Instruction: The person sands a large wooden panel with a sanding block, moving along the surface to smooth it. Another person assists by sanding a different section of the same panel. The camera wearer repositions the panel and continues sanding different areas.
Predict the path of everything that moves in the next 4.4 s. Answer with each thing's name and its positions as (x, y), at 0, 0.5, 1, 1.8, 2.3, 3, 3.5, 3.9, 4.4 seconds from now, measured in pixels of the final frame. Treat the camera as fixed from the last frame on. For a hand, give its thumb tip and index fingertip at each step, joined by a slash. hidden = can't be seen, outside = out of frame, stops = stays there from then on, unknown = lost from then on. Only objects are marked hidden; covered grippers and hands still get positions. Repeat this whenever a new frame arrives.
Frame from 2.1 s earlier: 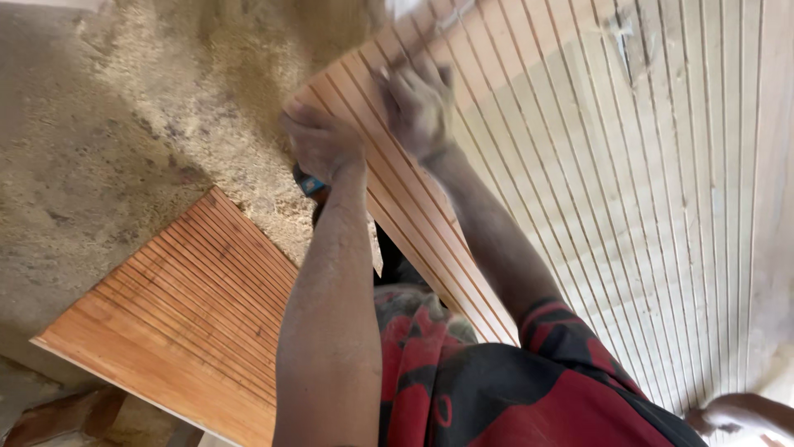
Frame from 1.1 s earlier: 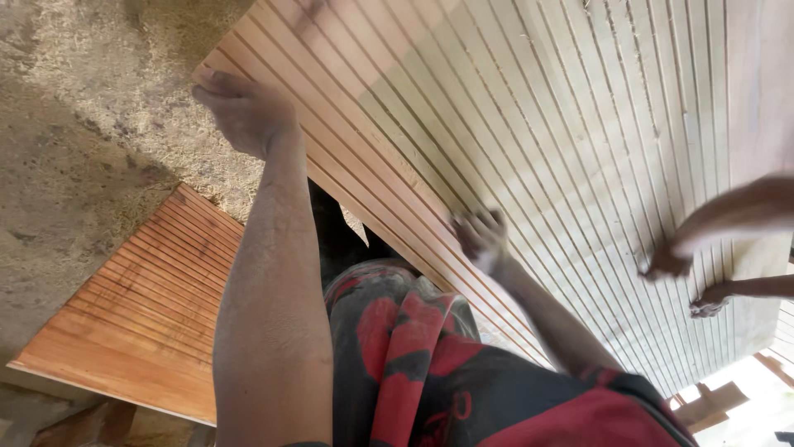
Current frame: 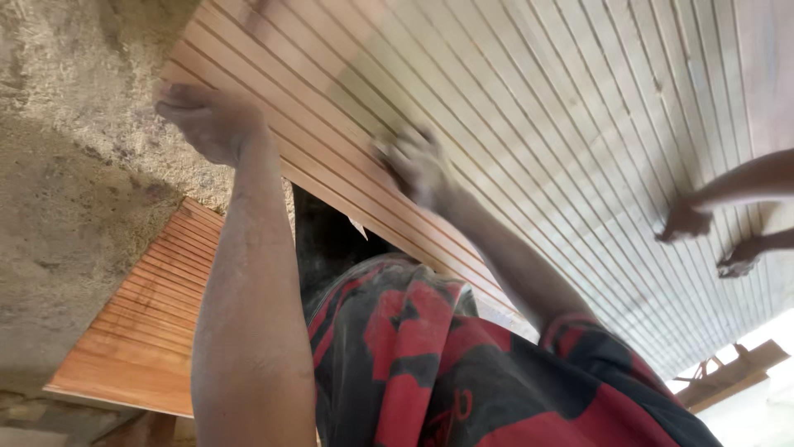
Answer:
small folded piece of sandpaper: (380, 147) (325, 85) (313, 85) outside (522, 258) (456, 212) (499, 212) (426, 153) (512, 229)
left hand: (172, 81)/(157, 97) (173, 83)/(162, 98) (169, 81)/(167, 90) (175, 83)/(172, 90) (175, 76)/(176, 79) (175, 77)/(150, 79) (173, 82)/(172, 87) (169, 84)/(164, 95) (171, 79)/(171, 85)
right hand: (387, 161)/(387, 151) (340, 112)/(333, 96) (329, 101)/(321, 89) (246, 27)/(244, 23) (509, 257)/(512, 257) (458, 216)/(453, 202) (497, 217)/(497, 217) (432, 168)/(426, 161) (503, 226)/(502, 224)

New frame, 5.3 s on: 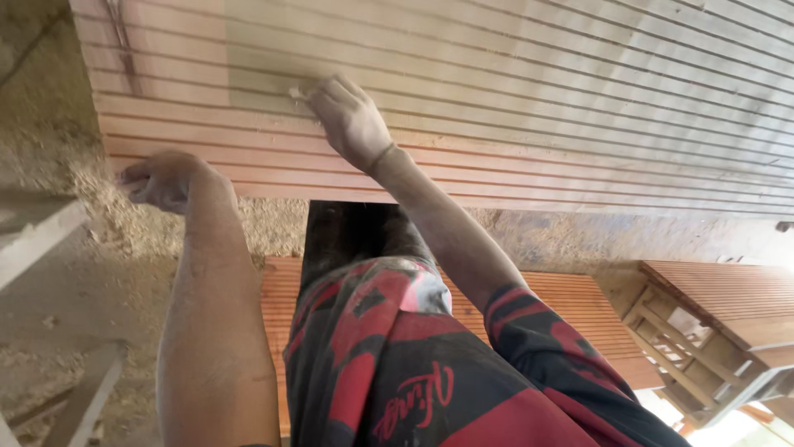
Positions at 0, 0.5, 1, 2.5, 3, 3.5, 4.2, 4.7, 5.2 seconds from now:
small folded piece of sandpaper: (298, 94) (323, 91) (442, 114) (211, 92) (322, 111) (304, 119) (201, 97) (191, 95) (105, 75)
left hand: (124, 172)/(139, 184) (122, 170)/(136, 184) (135, 173)/(123, 189) (121, 184)/(143, 189) (113, 185)/(141, 190) (120, 184)/(143, 192) (129, 185)/(148, 199) (117, 184)/(142, 190) (111, 182)/(138, 191)
right hand: (336, 97)/(313, 91) (350, 102)/(342, 101) (442, 119)/(442, 114) (265, 107)/(238, 96) (343, 129)/(311, 110) (308, 126)/(289, 114) (215, 116)/(185, 103) (212, 108)/(173, 97) (118, 86)/(111, 81)

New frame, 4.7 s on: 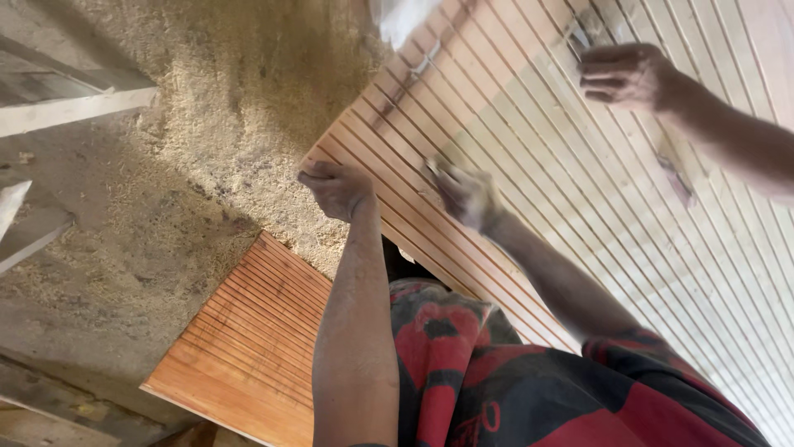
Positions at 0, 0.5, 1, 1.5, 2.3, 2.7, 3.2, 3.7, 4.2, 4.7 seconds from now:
small folded piece of sandpaper: (433, 166) (395, 120) (374, 113) (329, 76) (409, 141) (395, 125) (562, 285) (428, 155) (512, 246) (590, 330)
left hand: (310, 163)/(309, 169) (309, 161)/(306, 169) (308, 164)/(307, 171) (311, 166)/(304, 175) (311, 164)/(309, 173) (309, 161)/(305, 172) (312, 165)/(306, 169) (332, 162)/(306, 178) (419, 281)/(405, 273) (583, 332)/(567, 319)
right hand: (435, 179)/(425, 162) (396, 131)/(394, 125) (383, 129)/(375, 118) (347, 90)/(331, 74) (409, 158)/(403, 140) (399, 150)/(389, 120) (556, 285)/(555, 276) (450, 193)/(451, 169) (598, 396)/(602, 399) (567, 349)/(585, 352)

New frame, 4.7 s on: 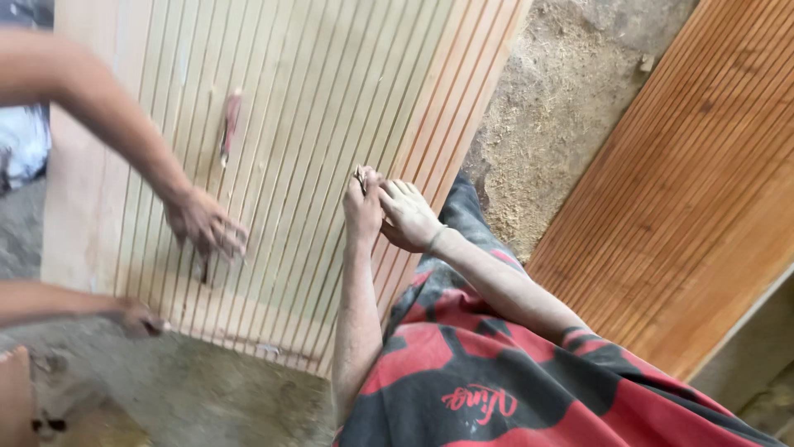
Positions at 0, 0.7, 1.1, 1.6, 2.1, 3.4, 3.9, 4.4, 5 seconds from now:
small folded piece of sandpaper: (362, 178) (393, 127) (389, 139) (401, 114) (412, 89) hidden outside outside outside
left hand: (374, 168)/(378, 174) (399, 119)/(392, 123) (394, 136)/(386, 146) outside (417, 78)/(415, 83) unknown
right hand: (379, 213)/(375, 193) (500, 23)/(534, 25) (502, 14)/(532, 21) (502, 17)/(530, 22) (506, 8)/(524, 19) outside outside outside outside

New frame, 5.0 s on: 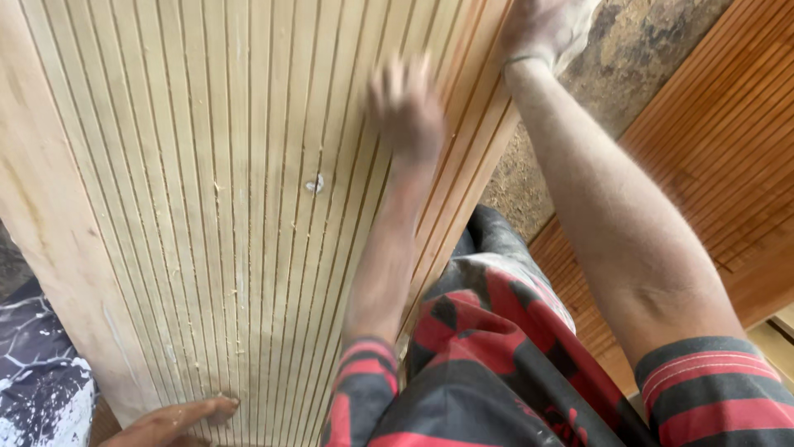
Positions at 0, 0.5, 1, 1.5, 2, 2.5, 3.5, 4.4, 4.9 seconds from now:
small folded piece of sandpaper: (423, 63) (379, 212) (397, 151) (423, 69) (421, 79) (432, 48) (417, 107) outside (437, 89)
left hand: (422, 81)/(419, 66) (386, 212)/(384, 213) unknown

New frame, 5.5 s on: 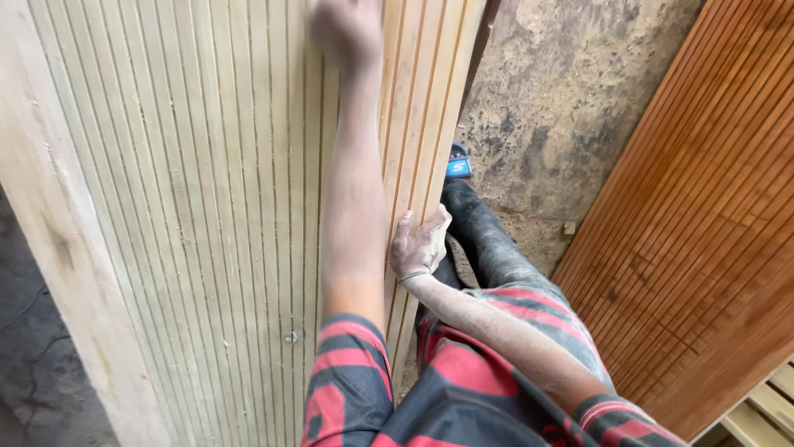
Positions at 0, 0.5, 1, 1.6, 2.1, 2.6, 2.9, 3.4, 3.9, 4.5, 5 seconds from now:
small folded piece of sandpaper: (350, 208) (361, 118) outside outside (357, 10) outside outside outside outside outside outside
left hand: (357, 4)/outside (354, 117)/(350, 104) outside outside (361, 24)/(352, 16) outside outside outside outside outside outside
right hand: (405, 211)/(434, 201) (409, 210)/(441, 196) (394, 239)/(419, 220) (407, 218)/(429, 201) (455, 130)/(477, 115) outside outside outside outside outside outside

